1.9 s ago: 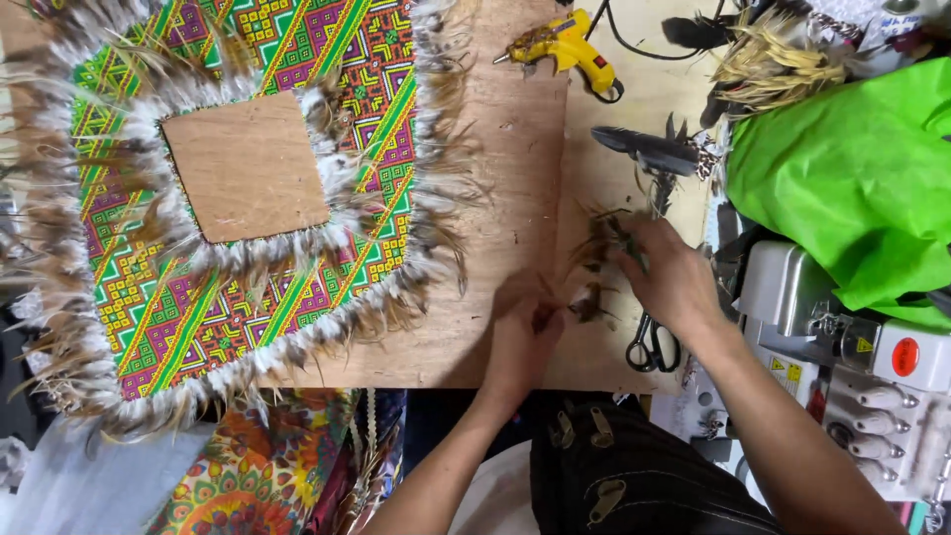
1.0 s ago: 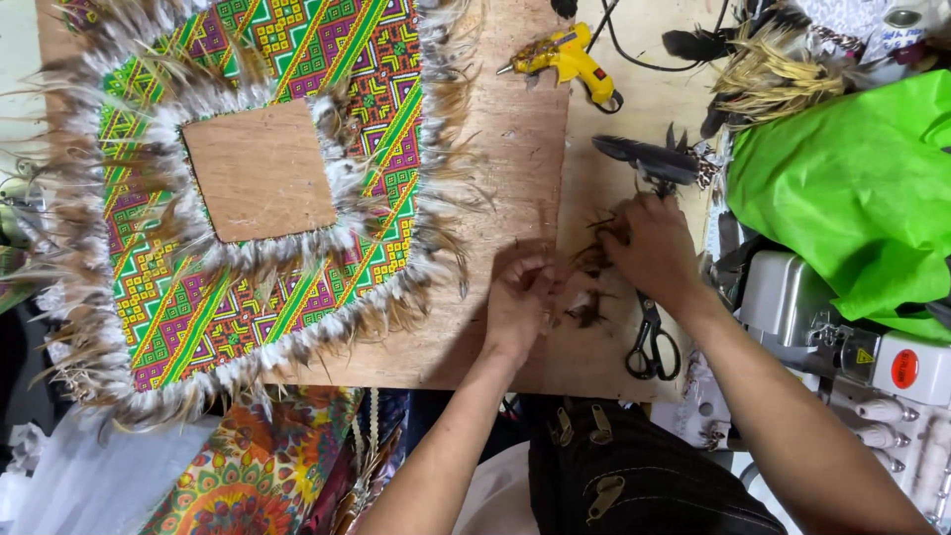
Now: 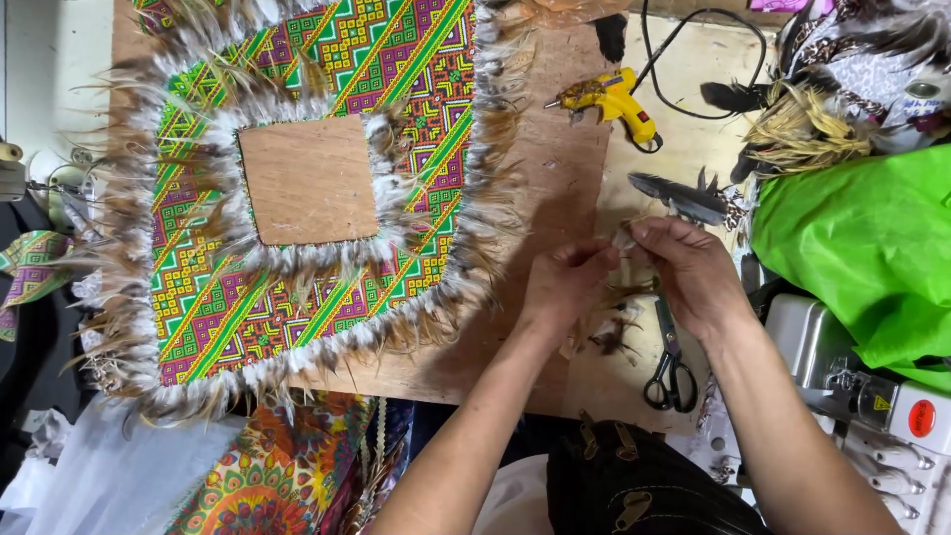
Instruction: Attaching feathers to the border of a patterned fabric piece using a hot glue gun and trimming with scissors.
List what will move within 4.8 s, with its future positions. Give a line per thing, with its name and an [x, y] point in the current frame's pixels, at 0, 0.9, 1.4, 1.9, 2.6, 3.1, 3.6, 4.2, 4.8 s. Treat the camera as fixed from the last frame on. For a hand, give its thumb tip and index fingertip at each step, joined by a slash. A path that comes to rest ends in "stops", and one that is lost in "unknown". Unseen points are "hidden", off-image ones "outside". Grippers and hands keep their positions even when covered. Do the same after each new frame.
brown feather with white fluffy base: [626, 238] [612, 237] [541, 196] [369, 119] [327, 94] [327, 97] [318, 79] [588, 243] hidden
left hand: [620, 249]/[614, 248] [605, 252]/[600, 237] [526, 215]/[526, 221] [331, 156]/[342, 151] [312, 160]/[312, 161] [313, 161]/[314, 162] [311, 161]/[314, 162] [319, 168]/[325, 157] [568, 258]/[570, 260]
right hand: [632, 231]/[631, 225] [616, 229]/[614, 225] [545, 212]/[549, 194] [375, 115]/[380, 113] [333, 106]/[331, 94] [338, 110]/[333, 97] [320, 86]/[321, 74] [593, 258]/[596, 248] [581, 231]/[585, 218]

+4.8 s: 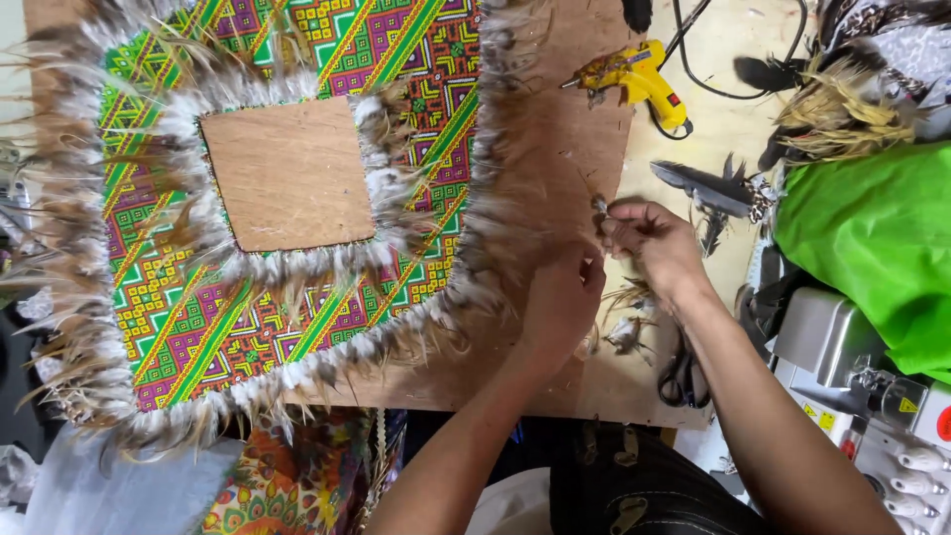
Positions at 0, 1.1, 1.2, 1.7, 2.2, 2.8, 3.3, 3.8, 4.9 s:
small brown and white feather: [602, 215] [513, 234] [497, 226] [460, 203] [440, 192] [406, 156] [354, 144] [314, 78] [292, 130]
left hand: [598, 262]/[598, 262] [509, 229]/[518, 234] [499, 226]/[514, 242] [472, 225]/[491, 225] [454, 206]/[444, 174] [403, 177]/[427, 173] [360, 153]/[379, 157] [283, 153]/[296, 154] [311, 146]/[320, 144]
right hand: [610, 231]/[613, 215] [540, 236]/[520, 191] [522, 231]/[500, 184] [493, 217]/[472, 164] [502, 225]/[495, 197] [427, 163]/[434, 159] [377, 145]/[379, 142] [329, 88]/[327, 78] [316, 138]/[305, 119]

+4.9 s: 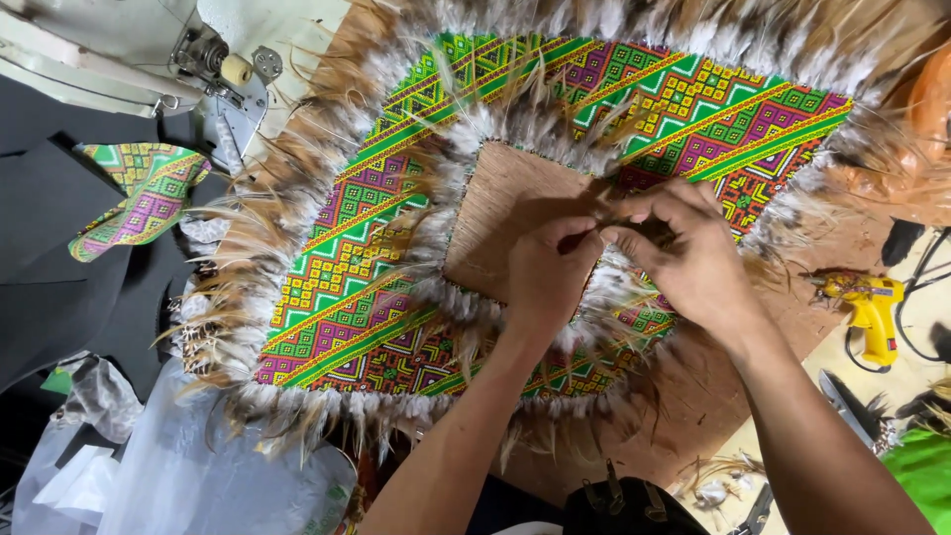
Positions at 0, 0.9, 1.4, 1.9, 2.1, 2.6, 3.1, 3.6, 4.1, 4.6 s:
small brown and white feather: [603, 220] [618, 164] [616, 161] [664, 144] [838, 228] [787, 469] hidden hidden hidden hidden
thin brown feather: hidden hidden hidden hidden hidden hidden [764, 488] [792, 486] [741, 421] [650, 199]
left hand: [601, 236]/[594, 226] [571, 228]/[572, 219] [572, 231]/[574, 223] [569, 234]/[570, 221] [565, 242]/[580, 229] [741, 438]/[744, 421] [738, 488]/[728, 482] [744, 479]/[746, 490] [735, 430]/[730, 422] [585, 247]/[578, 235]
right hand: [614, 233]/[618, 214] [621, 176]/[627, 169] [617, 175]/[627, 169] [662, 147]/[659, 156] [848, 235]/[835, 263] [790, 489]/[797, 508] [770, 485]/[780, 484] [826, 500]/[840, 496] [752, 423]/[750, 415] [653, 199]/[661, 188]

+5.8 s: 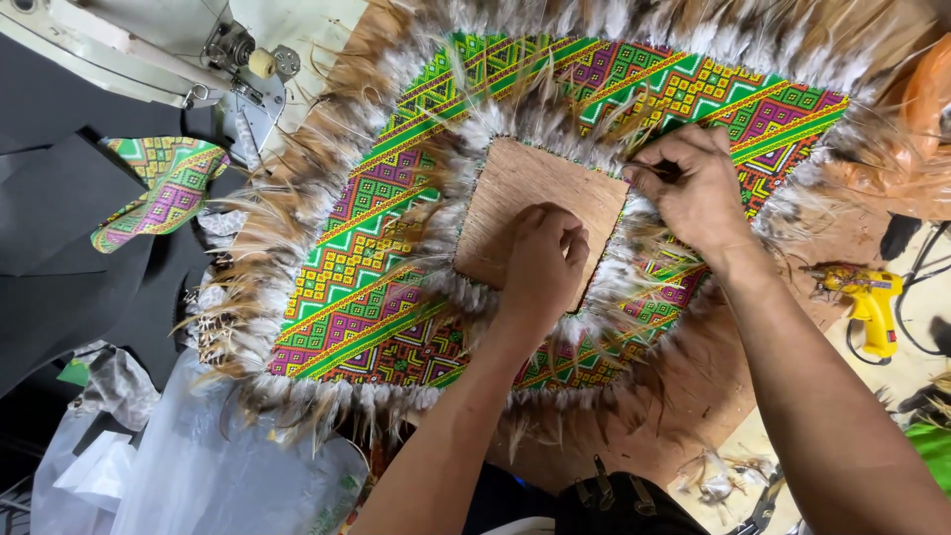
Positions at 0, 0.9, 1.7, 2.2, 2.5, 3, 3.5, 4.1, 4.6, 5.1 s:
yellow hot glue gun: [871, 293] [885, 298] [829, 255] [736, 191] [731, 188] [720, 173] [739, 187] [732, 186] [717, 169] [874, 252]
left hand: [578, 236]/[576, 233] [576, 236]/[567, 234] [663, 166]/[657, 167] [643, 149]/[647, 156] [646, 147]/[651, 144] [643, 146]/[651, 151] [638, 146]/[654, 143] [633, 148]/[651, 157] [640, 144]/[653, 151] [652, 140]/[647, 135]
right hand: [629, 175]/[638, 163] [869, 318]/[890, 317] [814, 271]/[803, 259] [722, 208]/[734, 200] [717, 204]/[730, 208] [704, 192]/[716, 186] [724, 205]/[733, 192] [718, 204]/[735, 203] [706, 188]/[723, 188] [871, 256]/[856, 286]

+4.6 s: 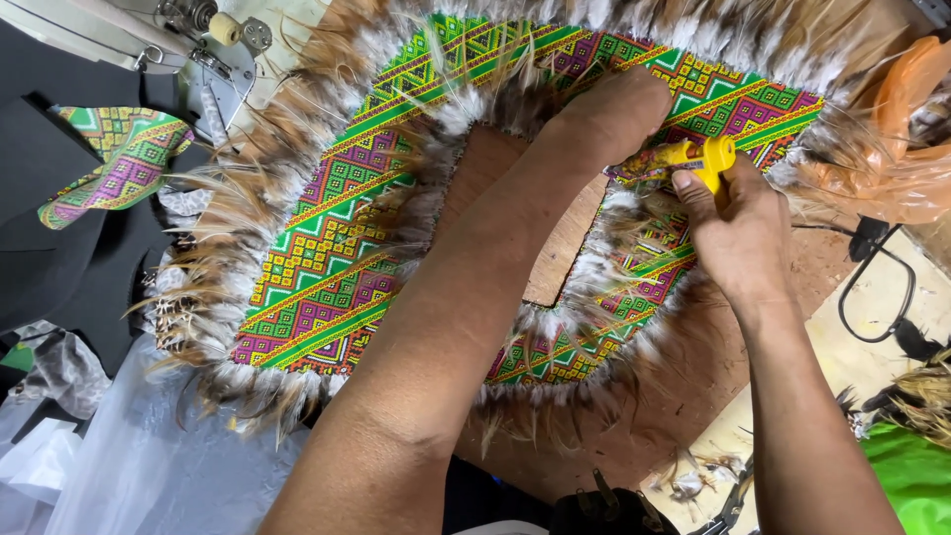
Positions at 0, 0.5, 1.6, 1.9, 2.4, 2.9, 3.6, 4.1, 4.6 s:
yellow hot glue gun: [694, 159] [845, 247] [811, 307] stops
brown feather with grey fluffy base: hidden hidden [657, 443] [657, 443] [664, 429] [670, 426] [667, 438] [666, 455] [644, 432]
left hand: [620, 133]/[631, 139] [632, 130]/[626, 123] [825, 244]/[819, 244] [710, 464]/[710, 457] [701, 481]/[694, 468] [718, 483]/[710, 467] [692, 479]/[686, 468] [697, 499]/[691, 484] [683, 482]/[667, 461]
right hand: [682, 176]/[699, 177] [839, 249]/[824, 278] [819, 433]/[808, 425] [688, 485]/[704, 462] [742, 466]/[725, 453] [781, 492]/[777, 479] [724, 490]/[727, 488] [713, 496]/[716, 496] [766, 490]/[760, 479]

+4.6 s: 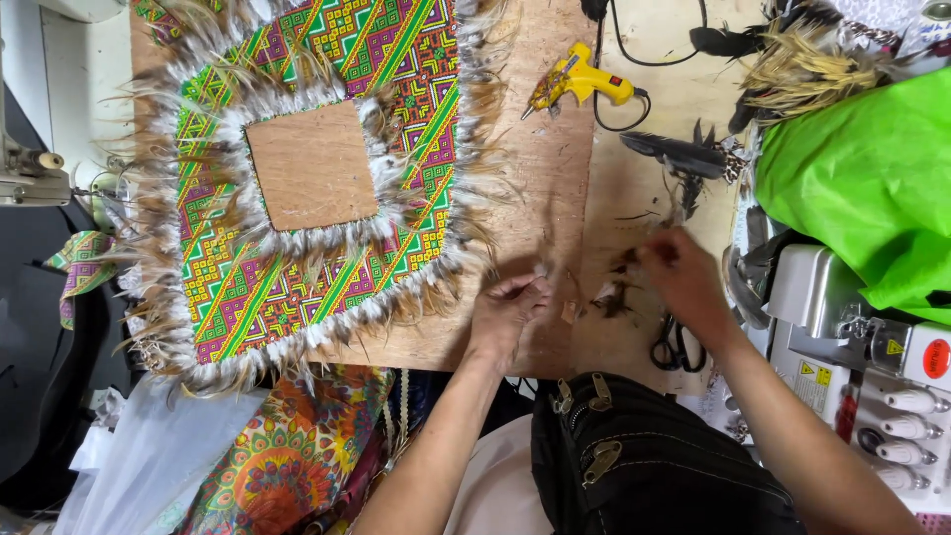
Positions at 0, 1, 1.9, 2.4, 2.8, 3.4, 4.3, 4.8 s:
brown feather with grey fluffy base: [541, 270] [577, 256] [489, 213] [422, 165] [405, 147] [385, 133] [348, 148] [352, 146]
long brown and white feather: [630, 259] [579, 251] [463, 200] [404, 140] [369, 121] [351, 125] [363, 83] [352, 80]
left hand: [544, 279]/[539, 274] [575, 252]/[575, 254] [449, 204]/[457, 198] [365, 158]/[381, 149] [348, 136]/[371, 135] [347, 140]/[354, 140] [308, 153]/[323, 153] [311, 154]/[328, 154]
right hand: [643, 249]/[647, 246] [585, 247]/[589, 253] [452, 190]/[455, 184] [393, 156]/[398, 160] [374, 137]/[373, 135] [357, 138]/[348, 109] [364, 83]/[360, 80] [351, 73]/[355, 68]

